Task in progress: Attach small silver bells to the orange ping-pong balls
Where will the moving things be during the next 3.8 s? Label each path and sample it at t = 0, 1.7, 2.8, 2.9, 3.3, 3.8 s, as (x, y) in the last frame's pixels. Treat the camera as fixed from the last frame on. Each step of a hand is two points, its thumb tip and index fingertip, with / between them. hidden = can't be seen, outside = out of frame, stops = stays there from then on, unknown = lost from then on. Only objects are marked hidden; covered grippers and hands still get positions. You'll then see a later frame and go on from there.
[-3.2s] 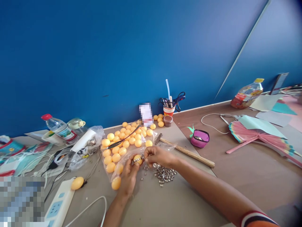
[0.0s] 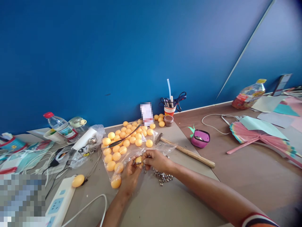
right hand: (145, 162)/(143, 163) (142, 158)/(145, 156) (140, 162)/(138, 159) (140, 163)/(138, 160) (142, 160)/(141, 155) (142, 161)/(141, 156)

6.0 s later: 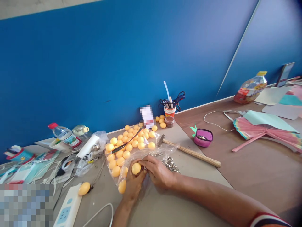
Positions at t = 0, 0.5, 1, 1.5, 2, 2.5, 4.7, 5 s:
orange ping-pong ball with silver bells: (136, 168) (137, 169) (138, 169) (141, 175) (145, 178) (144, 169) (123, 166) (125, 166)
left hand: (146, 168)/(142, 160) (145, 168)/(142, 164) (145, 168)/(143, 168) (148, 176)/(147, 178) (151, 185)/(151, 182) (139, 172)/(151, 170) (118, 168)/(127, 160) (120, 167)/(129, 160)
right hand: (146, 169)/(137, 165) (147, 168)/(137, 166) (147, 165)/(141, 167) (146, 175)/(136, 165) (151, 193)/(137, 177) (146, 184)/(138, 170) (129, 167)/(127, 164) (147, 171)/(147, 171)

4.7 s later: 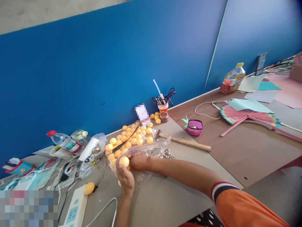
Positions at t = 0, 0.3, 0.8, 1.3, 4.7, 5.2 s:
orange ping-pong ball with silver bells: (124, 162) (126, 162) (136, 162) (138, 162) hidden (146, 162)
left hand: (120, 164)/(128, 157) (121, 163)/(129, 157) (133, 163)/(138, 159) (136, 162)/(140, 160) unknown
right hand: (130, 164)/(128, 162) (147, 165)/(148, 165) (163, 164)/(158, 163) (151, 160)/(149, 159) (150, 156)/(144, 157) (165, 154)/(161, 156)

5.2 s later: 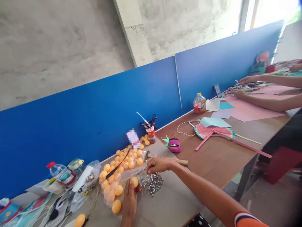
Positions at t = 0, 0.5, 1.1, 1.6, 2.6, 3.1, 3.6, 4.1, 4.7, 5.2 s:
left hand: (133, 179)/(136, 180) (134, 180)/(137, 180) (132, 183)/(132, 178) (133, 185)/(131, 181) (136, 184)/(134, 179) (138, 185)/(136, 179) (138, 185)/(136, 179) stops
right hand: (150, 173)/(148, 175) (156, 175)/(153, 177) (150, 173)/(147, 175) (150, 179)/(149, 183) (141, 182)/(143, 181) stops

